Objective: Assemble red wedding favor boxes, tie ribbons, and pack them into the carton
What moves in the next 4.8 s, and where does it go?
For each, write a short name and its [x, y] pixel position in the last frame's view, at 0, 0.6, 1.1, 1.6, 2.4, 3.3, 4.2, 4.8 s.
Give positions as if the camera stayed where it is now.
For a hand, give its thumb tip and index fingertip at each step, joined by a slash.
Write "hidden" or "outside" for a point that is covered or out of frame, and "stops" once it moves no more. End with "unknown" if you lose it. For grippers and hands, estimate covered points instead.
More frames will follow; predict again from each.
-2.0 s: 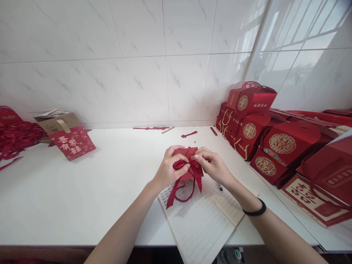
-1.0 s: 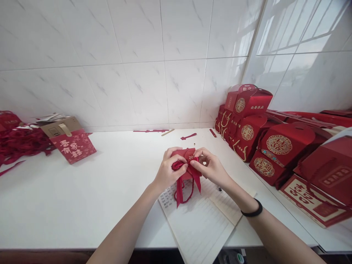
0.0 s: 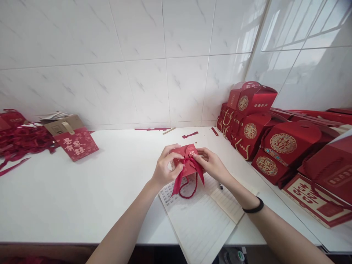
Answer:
left hand: [180, 160]/[183, 159] [176, 156]/[174, 158] [177, 153]/[180, 158] [176, 153]/[176, 154] [173, 156]/[174, 158] [174, 153]/[177, 151] [176, 156]/[178, 153] [179, 154]/[176, 146]
right hand: [193, 152]/[192, 151] [190, 155]/[191, 153] [192, 153]/[192, 152] [190, 155]/[191, 150] [189, 173]/[189, 146] stops

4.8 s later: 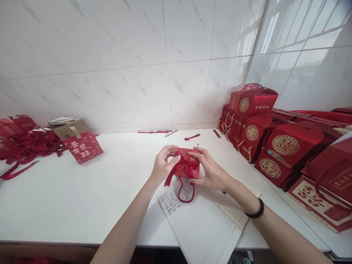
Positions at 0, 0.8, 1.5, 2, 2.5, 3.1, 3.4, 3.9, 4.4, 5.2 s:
left hand: [181, 158]/[178, 150] [177, 153]/[175, 156] [179, 154]/[177, 159] [182, 164]/[184, 163] [181, 160]/[180, 163] [179, 160]/[180, 161] [181, 165]/[184, 160] [181, 163]/[182, 164] [178, 164]/[176, 165] [181, 157]/[177, 165]
right hand: [192, 180]/[189, 154] [191, 179]/[189, 154] [198, 158]/[202, 164] [198, 158]/[204, 166] [197, 158]/[203, 166] [197, 159]/[203, 166] [197, 159]/[203, 166] [197, 159]/[203, 167] [194, 161]/[201, 168] [197, 158]/[205, 166]

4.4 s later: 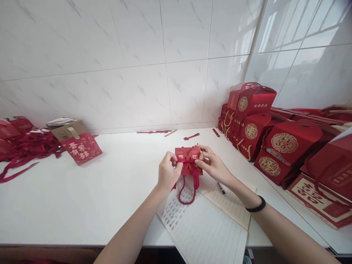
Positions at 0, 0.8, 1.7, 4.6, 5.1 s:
left hand: [178, 163]/[176, 164] [181, 156]/[177, 164] [190, 165]/[179, 148] unknown
right hand: [194, 160]/[201, 167] [197, 157]/[205, 165] [199, 151]/[200, 159] unknown

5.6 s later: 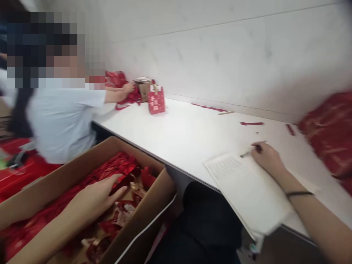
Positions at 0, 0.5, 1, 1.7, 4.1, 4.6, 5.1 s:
clear pen with black cap: [253, 150] [267, 141] [268, 154] [278, 162] [275, 152] [272, 150] [269, 148]
open lined notebook: [254, 189] [245, 171] [247, 173] [244, 162] stops
left hand: [123, 188]/[121, 184] [284, 235]/[274, 189] [272, 205]/[272, 194] [272, 212]/[272, 197] [197, 149]/[204, 142] unknown
right hand: [256, 146]/[253, 146] [269, 143]/[268, 140] [242, 147]/[244, 153] [245, 155]/[257, 161] [258, 140]/[257, 150] unknown

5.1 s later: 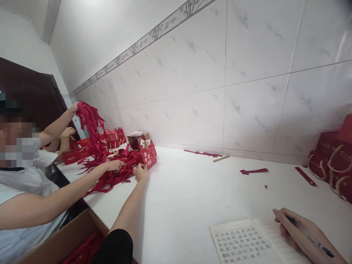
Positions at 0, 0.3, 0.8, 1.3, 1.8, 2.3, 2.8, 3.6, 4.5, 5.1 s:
red floral favor box with gold loop handle: [149, 156] [151, 156] [237, 176] [261, 192] [262, 223] [261, 238] [262, 242] [265, 241] [269, 242] [269, 245]
clear pen with black cap: [297, 227] [293, 225] [278, 230] [303, 246] hidden hidden hidden hidden hidden hidden
left hand: [146, 163]/[145, 167] [157, 163]/[156, 166] [247, 193]/[231, 185] [266, 223]/[252, 194] [260, 202]/[255, 202] [271, 220]/[267, 217] [269, 219]/[295, 226] [274, 221]/[297, 220] [276, 221]/[299, 219] [278, 223]/[304, 222]

